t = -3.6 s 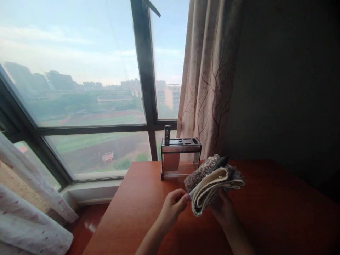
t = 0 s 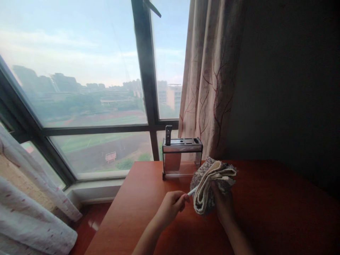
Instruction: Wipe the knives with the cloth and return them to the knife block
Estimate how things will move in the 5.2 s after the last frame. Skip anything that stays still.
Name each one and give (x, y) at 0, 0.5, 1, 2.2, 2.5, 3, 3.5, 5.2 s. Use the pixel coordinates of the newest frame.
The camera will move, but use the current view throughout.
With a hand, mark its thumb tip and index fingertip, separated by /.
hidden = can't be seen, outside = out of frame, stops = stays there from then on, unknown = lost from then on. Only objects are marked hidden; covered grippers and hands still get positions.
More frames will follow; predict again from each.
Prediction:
folded gray-brown cloth: (211, 183) (215, 179) (219, 186) (235, 180) (235, 180) (228, 181) (228, 182) (222, 183)
black-handled honing steel: (195, 190) (194, 193) (202, 208) (201, 198) (198, 194) (198, 197) (199, 199) (197, 202)
left hand: (188, 195)/(189, 206) (187, 199)/(189, 201) (197, 211)/(201, 226) (191, 203)/(192, 212) (190, 202)/(190, 209) (187, 203)/(188, 207) (191, 205)/(190, 217) (190, 206)/(190, 217)
right hand: (211, 181)/(211, 178) (221, 180)/(215, 177) (224, 185)/(219, 185) (248, 180)/(239, 175) (246, 182)/(237, 178) (231, 178)/(230, 173) (233, 179)/(228, 173) (230, 181)/(221, 179)

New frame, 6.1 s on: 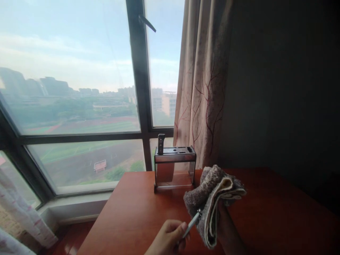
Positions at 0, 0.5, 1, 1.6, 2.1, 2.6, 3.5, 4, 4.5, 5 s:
folded gray-brown cloth: (212, 200) (211, 196) (214, 203) (205, 199) (207, 200) (208, 198) (217, 195) (216, 195) (217, 201) (218, 207)
black-handled honing steel: (194, 220) (188, 211) (195, 222) (185, 213) (190, 218) (187, 213) (187, 211) (187, 213) (193, 226) (190, 218)
left hand: (186, 221)/(187, 242) (183, 218)/(180, 226) (186, 225)/(188, 243) (182, 219)/(181, 224) (185, 221)/(186, 238) (184, 220)/(180, 228) (182, 219)/(180, 224) (180, 221)/(180, 222) (186, 228)/(188, 248) (184, 222)/(188, 240)
right hand: (217, 199)/(208, 199) (214, 196)/(210, 192) (221, 203)/(206, 204) (204, 197)/(206, 192) (207, 200)/(208, 191) (208, 199)/(209, 190) (222, 194)/(217, 188) (213, 191)/(216, 183) unknown

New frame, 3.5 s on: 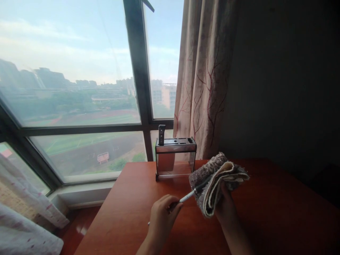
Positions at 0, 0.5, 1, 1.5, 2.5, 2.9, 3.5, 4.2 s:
folded gray-brown cloth: (216, 182) (214, 182) (215, 187) (216, 193) (205, 187) (211, 183) (208, 186) (207, 186)
black-handled honing steel: (187, 197) (187, 198) (192, 209) (190, 203) (208, 168) (194, 192) (196, 201) (191, 201)
left hand: (183, 204)/(180, 208) (180, 205)/(181, 206) (186, 211)/(188, 227) (184, 206)/(188, 221) (192, 211)/(193, 215) (186, 207)/(188, 215) (187, 206)/(193, 223) (190, 209)/(189, 222)
right hand: (221, 181)/(215, 176) (212, 179)/(215, 171) unknown

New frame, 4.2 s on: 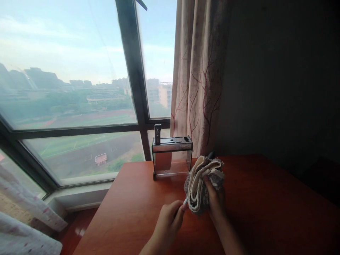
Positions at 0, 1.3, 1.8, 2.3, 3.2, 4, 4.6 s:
folded gray-brown cloth: (203, 183) (193, 194) (187, 200) (179, 208) (184, 206) (180, 205) (178, 205)
black-handled honing steel: (188, 198) (203, 168) (192, 170) (178, 173) (182, 171) (169, 120) (168, 108)
left hand: (186, 205)/(186, 218) (192, 217)/(193, 223) (170, 177)/(175, 181) (179, 160)/(178, 156) (188, 165)/(185, 160) (169, 103)/(165, 99) (168, 95)/(165, 87)
right hand: (205, 176)/(204, 175) (199, 182)/(196, 180) unknown

